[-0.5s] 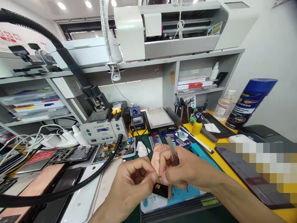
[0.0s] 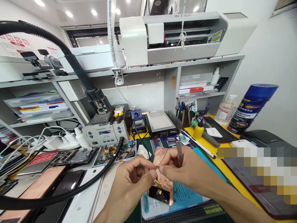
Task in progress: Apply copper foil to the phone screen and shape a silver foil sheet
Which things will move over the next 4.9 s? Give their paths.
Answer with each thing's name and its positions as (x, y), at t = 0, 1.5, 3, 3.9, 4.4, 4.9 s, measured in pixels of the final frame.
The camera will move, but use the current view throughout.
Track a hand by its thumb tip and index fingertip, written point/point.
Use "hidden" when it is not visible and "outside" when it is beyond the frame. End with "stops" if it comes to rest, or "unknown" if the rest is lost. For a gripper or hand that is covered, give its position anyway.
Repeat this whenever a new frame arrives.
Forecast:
metal tweezers: (180, 154) (177, 161) (176, 157) (176, 154) stops
left hand: (156, 169)/(156, 174) (152, 179)/(147, 178) (153, 182)/(148, 181) (155, 181)/(148, 180) (158, 177)/(152, 181) (153, 176)/(146, 176)
right hand: (161, 171)/(165, 176) (158, 177)/(156, 179) (160, 179)/(160, 183) (162, 178)/(164, 179) (161, 177)/(164, 179) (161, 175)/(162, 176)

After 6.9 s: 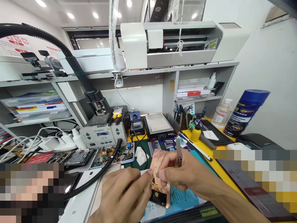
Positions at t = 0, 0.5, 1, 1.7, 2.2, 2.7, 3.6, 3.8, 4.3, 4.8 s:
metal tweezers: (179, 153) (180, 160) (177, 159) (175, 159) (173, 162) (175, 157) (175, 159) (174, 156) (173, 154) (173, 154)
left hand: (142, 178)/(151, 174) (151, 170)/(153, 174) (152, 169)/(152, 178) (150, 169)/(156, 174) (149, 168)/(152, 179) (148, 166)/(151, 174) (150, 167)/(153, 169) (148, 166)/(152, 166) (149, 167)/(152, 170) (154, 167)/(149, 171)
right hand: (162, 178)/(164, 181) (156, 172)/(159, 180) (155, 171)/(156, 180) (154, 168)/(155, 177) (152, 169)/(154, 179) (153, 165)/(151, 174) (154, 165)/(152, 171) (154, 164)/(150, 171) (155, 167)/(152, 172) (155, 166)/(153, 173)

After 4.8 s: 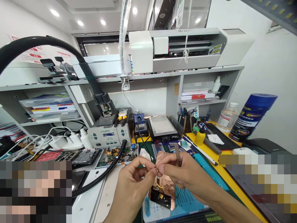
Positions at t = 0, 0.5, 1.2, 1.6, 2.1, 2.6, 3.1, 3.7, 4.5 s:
metal tweezers: (178, 155) (178, 156) (173, 171) (176, 159) (174, 160) (170, 167) (170, 169) (173, 159) (171, 166)
left hand: (160, 168)/(155, 172) (156, 165)/(152, 170) (158, 170)/(156, 175) (154, 169)/(155, 174) (155, 170)/(158, 175) (154, 170)/(158, 172) (154, 170)/(158, 178) (152, 171)/(156, 172) (154, 169)/(157, 176)
right hand: (160, 167)/(158, 174) (160, 168)/(155, 170) (160, 174)/(158, 180) (163, 168)/(162, 174) (160, 169)/(161, 178) (157, 169)/(161, 179) (159, 170)/(162, 183) (159, 169)/(158, 176) (160, 169)/(161, 180)

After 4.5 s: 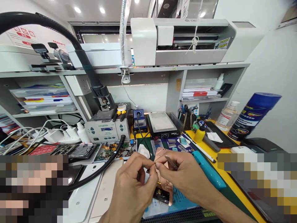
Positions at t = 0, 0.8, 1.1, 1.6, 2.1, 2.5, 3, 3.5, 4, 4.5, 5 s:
metal tweezers: (171, 163) (170, 158) (171, 155) (169, 158) (170, 158) (168, 160) (170, 153) (169, 153) (171, 154) (171, 152) (171, 151)
left hand: (153, 166)/(156, 172) (152, 181)/(152, 180) (155, 170)/(156, 174) (157, 167)/(154, 175) (154, 172)/(154, 176) (156, 170)/(155, 177) (154, 166)/(156, 174) (155, 164)/(157, 169) (156, 165)/(157, 172) stops
right hand: (160, 166)/(160, 176) (164, 181)/(165, 188) (163, 173)/(163, 179) (161, 170)/(165, 180) (161, 167)/(165, 181) (157, 169)/(161, 183) (160, 164)/(161, 172) (158, 162)/(159, 172) (159, 166)/(159, 176) (158, 166)/(161, 176) (157, 166)/(163, 175)

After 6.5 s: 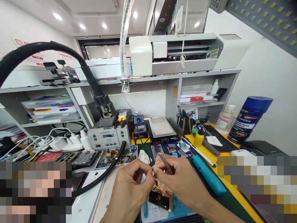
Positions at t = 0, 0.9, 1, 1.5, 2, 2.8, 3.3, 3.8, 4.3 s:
metal tweezers: (166, 164) (166, 159) (165, 160) (164, 162) (165, 160) (170, 160) (171, 174) (169, 174) (167, 174)
left hand: (151, 171)/(151, 180) (153, 172)/(154, 178) (153, 171)/(153, 176) (152, 177)/(152, 181) (153, 174)/(150, 179) (145, 164)/(144, 165) (143, 172)/(151, 171) (144, 175)/(151, 174) (154, 175)/(153, 162)
right hand: (156, 169)/(162, 184) (158, 168)/(160, 180) (157, 168)/(160, 180) (159, 172)/(167, 184) (156, 170)/(158, 186) (167, 168)/(169, 179) (180, 182)/(177, 187) unknown

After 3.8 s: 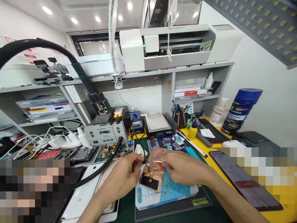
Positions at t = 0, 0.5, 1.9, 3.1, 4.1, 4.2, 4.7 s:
phone screen with copper foil backing: (156, 171) (156, 171) (158, 173) (159, 170) (158, 169) (158, 170) (168, 161)
metal tweezers: (161, 164) (160, 164) (159, 147) (162, 142) (165, 146) (166, 148) (182, 132)
left hand: (138, 166)/(145, 165) (147, 166)/(147, 155) (147, 158)/(150, 162) outside unknown

